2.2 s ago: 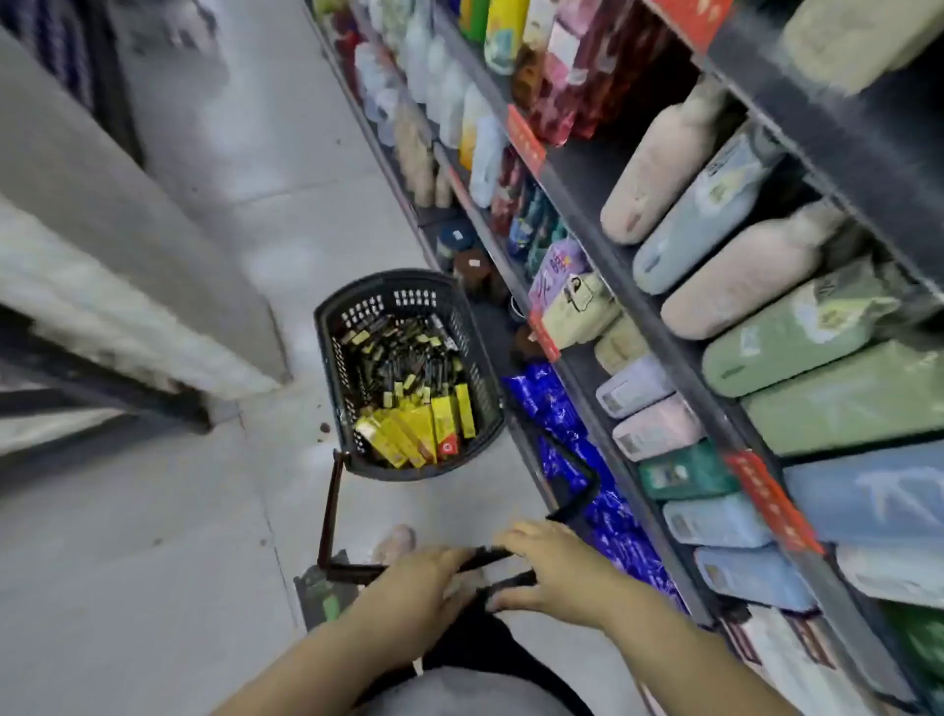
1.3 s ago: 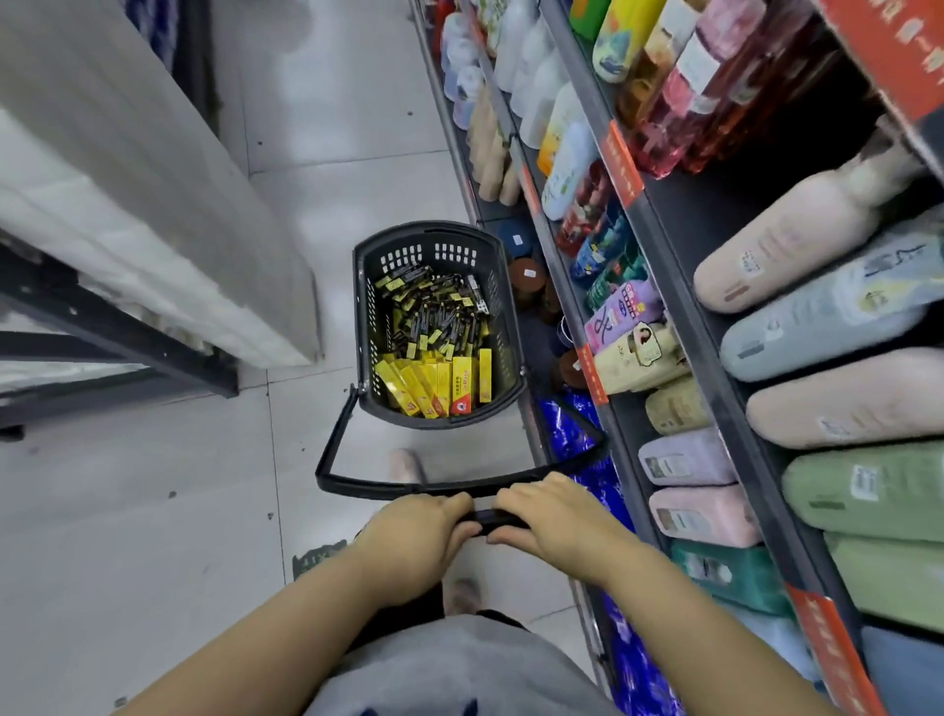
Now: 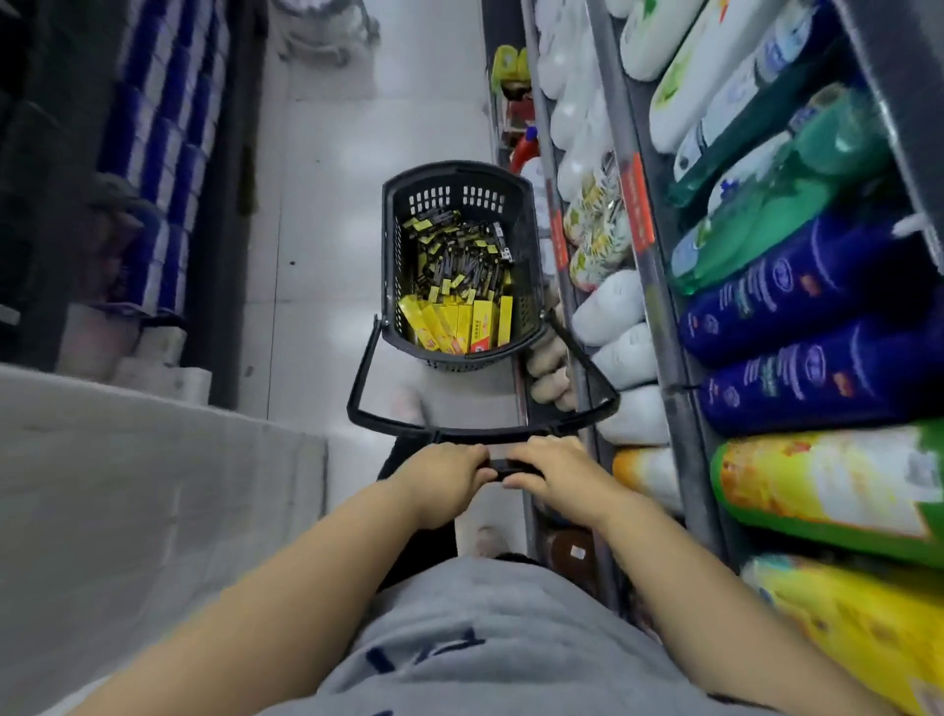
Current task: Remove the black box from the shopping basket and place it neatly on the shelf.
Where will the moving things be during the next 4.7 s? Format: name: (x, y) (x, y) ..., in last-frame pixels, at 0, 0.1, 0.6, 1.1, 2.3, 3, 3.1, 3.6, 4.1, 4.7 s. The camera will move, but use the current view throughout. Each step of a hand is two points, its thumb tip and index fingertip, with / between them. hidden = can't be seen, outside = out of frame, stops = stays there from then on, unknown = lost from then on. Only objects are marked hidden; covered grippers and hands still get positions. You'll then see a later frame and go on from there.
black shopping basket: (459, 269) (455, 229) (433, 53) outside outside outside outside outside outside outside
left hand: (492, 464)/(475, 471) (486, 409)/(470, 417) (431, 139)/(426, 154) outside outside outside outside outside outside outside
right hand: (501, 475)/(508, 466) (495, 418)/(499, 411) (436, 149)/(437, 149) outside outside outside outside outside outside outside

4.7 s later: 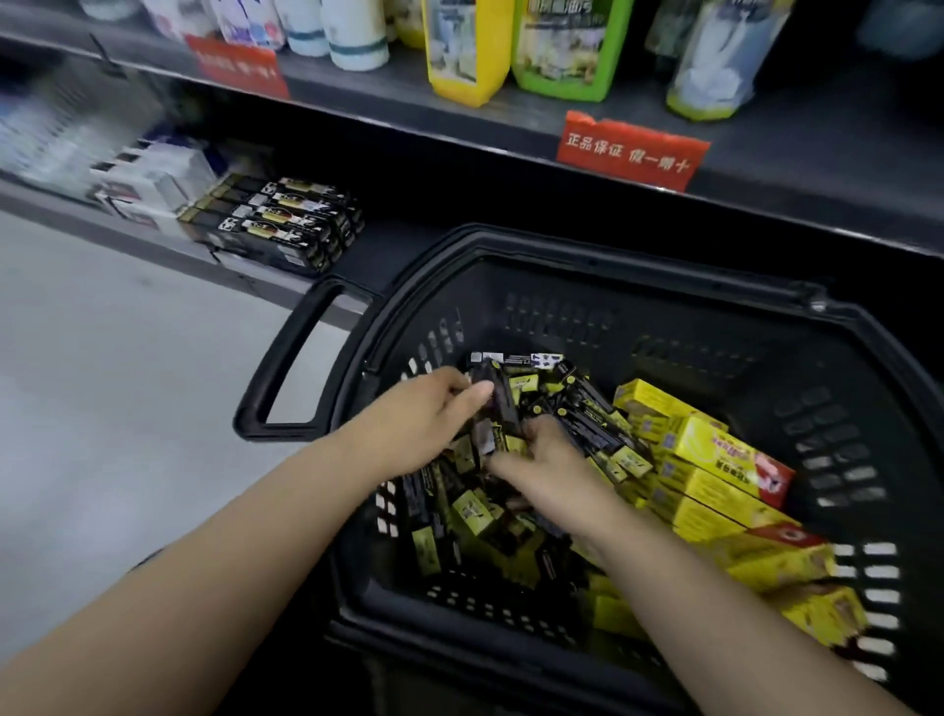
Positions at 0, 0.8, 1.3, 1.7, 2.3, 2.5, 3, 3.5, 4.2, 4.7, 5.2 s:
slim black box with yellow end: (499, 413) (417, 421) (435, 385) (443, 378) (415, 353) (408, 359) (421, 329) (310, 297) (342, 324) (282, 289) (280, 295)
slim black box with yellow end: hidden hidden hidden (530, 403) (441, 361) (432, 367) (446, 333) (325, 300) (341, 303) (281, 275) (278, 279)
slim black box with yellow end: hidden hidden hidden hidden hidden hidden (494, 355) (401, 319) (362, 231) (343, 238) (349, 276)
left hand: (490, 383)/(475, 387) (422, 420)/(430, 401) (438, 385)/(451, 370) (443, 377)/(454, 350) (450, 381)/(430, 336) (439, 384)/(416, 345) (458, 343)/(437, 333) (328, 310)/(325, 298) (337, 298)/(344, 307) (287, 279)/(282, 281) (279, 280)/(275, 279)
right hand: (480, 453)/(508, 426) (403, 490)/(416, 444) (411, 483)/(416, 434) (516, 327)/(502, 333) (455, 419)/(474, 405) (433, 481)/(457, 417) (487, 380)/(504, 370) (386, 310)/(433, 240) (388, 195)/(400, 227) (365, 243)/(377, 246) (365, 285)/(375, 265)

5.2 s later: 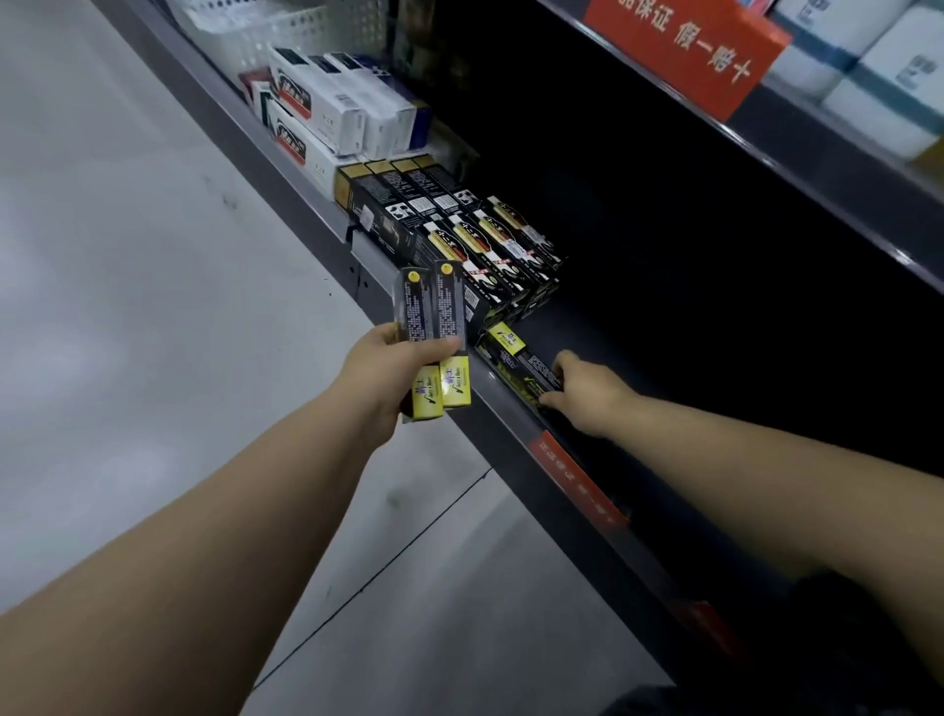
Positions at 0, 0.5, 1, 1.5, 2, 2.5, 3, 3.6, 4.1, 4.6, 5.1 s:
slim black box with yellow end: (419, 343) (467, 353) (476, 375) (512, 377) (574, 340) (553, 349) stops
slim black box with yellow end: (450, 335) (518, 360) (548, 351) (545, 353) stops
slim black box with yellow end: (519, 368) (542, 379) stops
left hand: (460, 344)/(443, 331) (513, 353)/(500, 347) (480, 349)/(484, 369) (531, 358)/(514, 361) (522, 390)/(513, 370) (532, 395)/(525, 364) (860, 521)/(907, 534) outside outside outside outside
right hand: (538, 395)/(557, 372) (524, 369)/(525, 295) (576, 370)/(584, 362) (541, 374)/(512, 296) (602, 361)/(605, 345) (583, 383)/(573, 333) outside outside outside outside outside

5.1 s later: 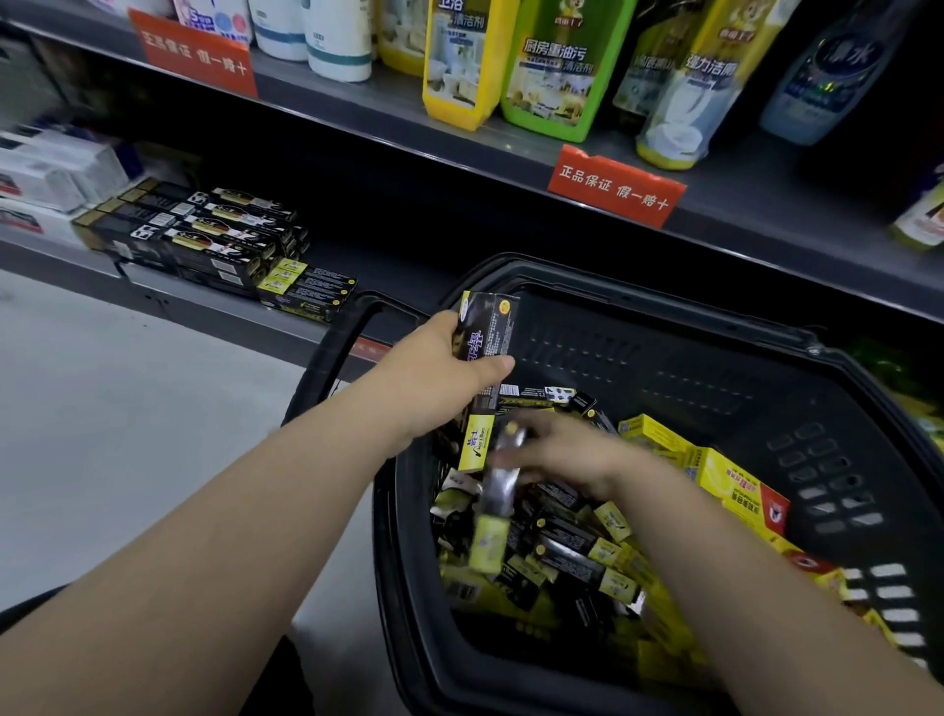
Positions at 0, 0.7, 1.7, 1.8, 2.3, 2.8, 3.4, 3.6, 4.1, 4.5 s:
slim black box with yellow end: (484, 381) (365, 300) (245, 303) (254, 305) (285, 306) (366, 250) (327, 257) stops
slim black box with yellow end: (497, 495) (416, 290) (334, 255) (327, 261) (323, 264) stops
left hand: (513, 350)/(498, 334) (413, 271)/(418, 274) (227, 260)/(225, 266) (233, 263)/(233, 269) (271, 258)/(259, 275) (281, 277)/(275, 275) (315, 260)/(320, 253) (363, 246)/(367, 243) (530, 335)/(547, 335) (515, 353)/(511, 368)
right hand: (479, 464)/(478, 424) (438, 224)/(421, 210) (356, 250)/(354, 233) (349, 264)/(345, 249) (277, 275)/(233, 249) (379, 242)/(375, 225) (335, 252)/(324, 239) (364, 235)/(354, 227) (530, 419)/(519, 379) (537, 422)/(542, 405)

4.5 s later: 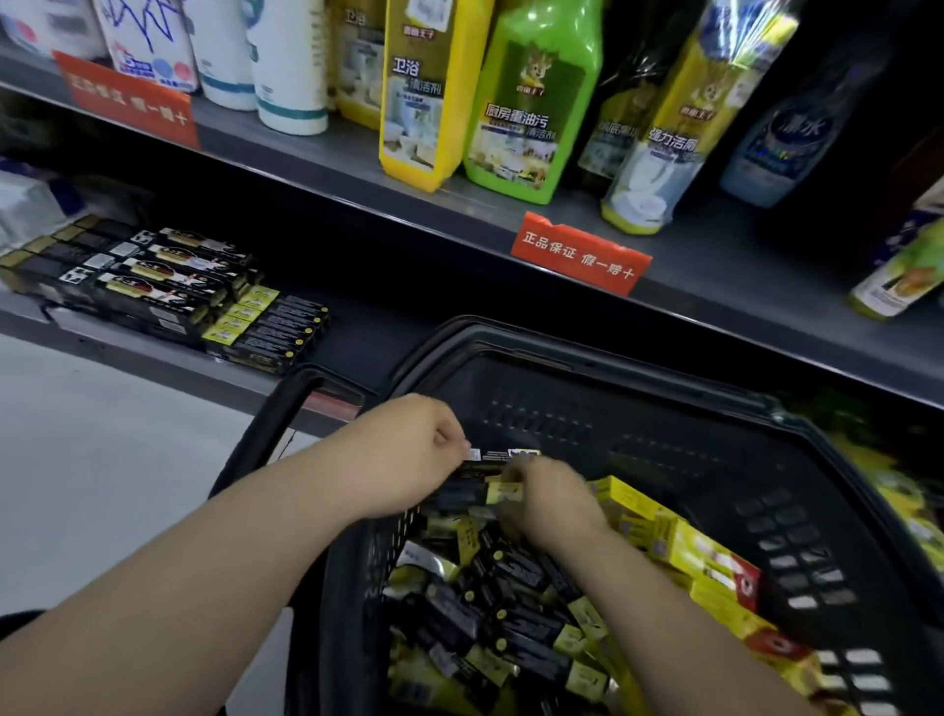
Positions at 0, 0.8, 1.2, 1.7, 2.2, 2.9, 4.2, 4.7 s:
slim black box with yellow end: hidden (488, 411) (487, 382) (350, 297) (261, 326) (229, 334) (315, 256) (297, 284)
slim black box with yellow end: hidden hidden (527, 386) (395, 308) (317, 295) (318, 267) (288, 295) (288, 295)
left hand: (472, 438)/(469, 451) (502, 385)/(496, 383) (504, 347)/(500, 349) (383, 273)/(385, 278) (263, 291)/(276, 308) (226, 319)/(225, 324) (253, 310)/(237, 299) (266, 302)/(260, 293)
right hand: (502, 495)/(507, 474) (493, 455)/(487, 442) (530, 306)/(526, 351) (375, 247)/(398, 279) (257, 236)/(276, 273) (326, 245)/(358, 251) (340, 274)/(341, 244) (328, 304)/(306, 278)

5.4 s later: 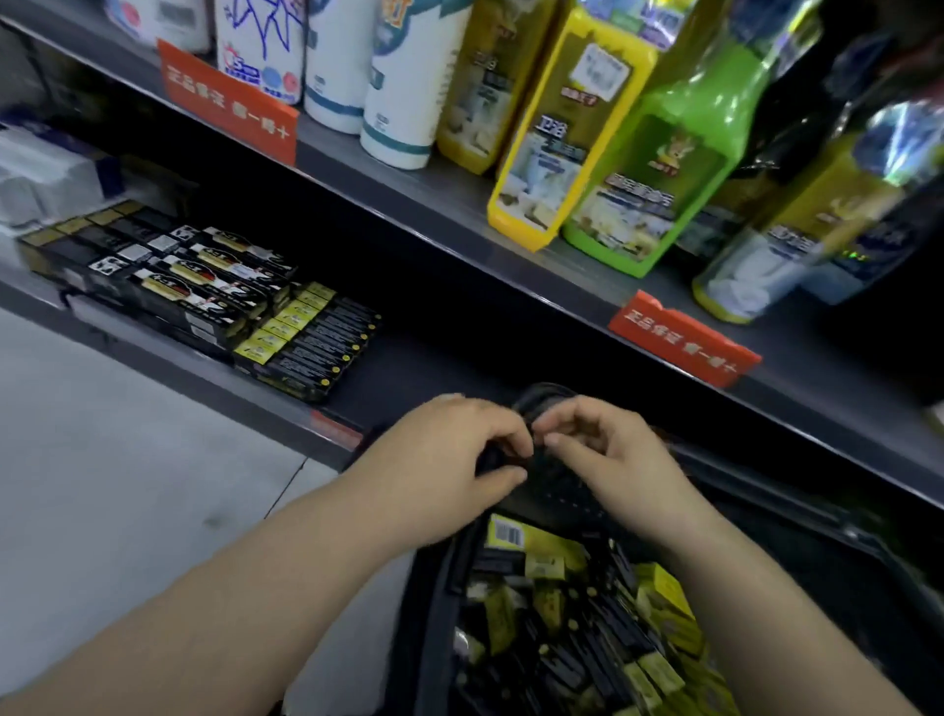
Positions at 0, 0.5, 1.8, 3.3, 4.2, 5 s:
slim black box with yellow end: hidden hidden (580, 550) (552, 555) (550, 552) (565, 560)
slim black box with yellow end: hidden hidden hidden hidden (610, 664) (632, 607)
left hand: (533, 468)/(544, 448) (590, 576)/(601, 566) (604, 577)/(579, 529) (604, 569)/(544, 501) (603, 568)/(542, 508) (668, 622)/(590, 528)
right hand: (540, 438)/(529, 436) (563, 566)/(550, 537) (592, 683)/(616, 636) outside/(584, 701) (598, 684)/(618, 663) (651, 615)/(650, 619)

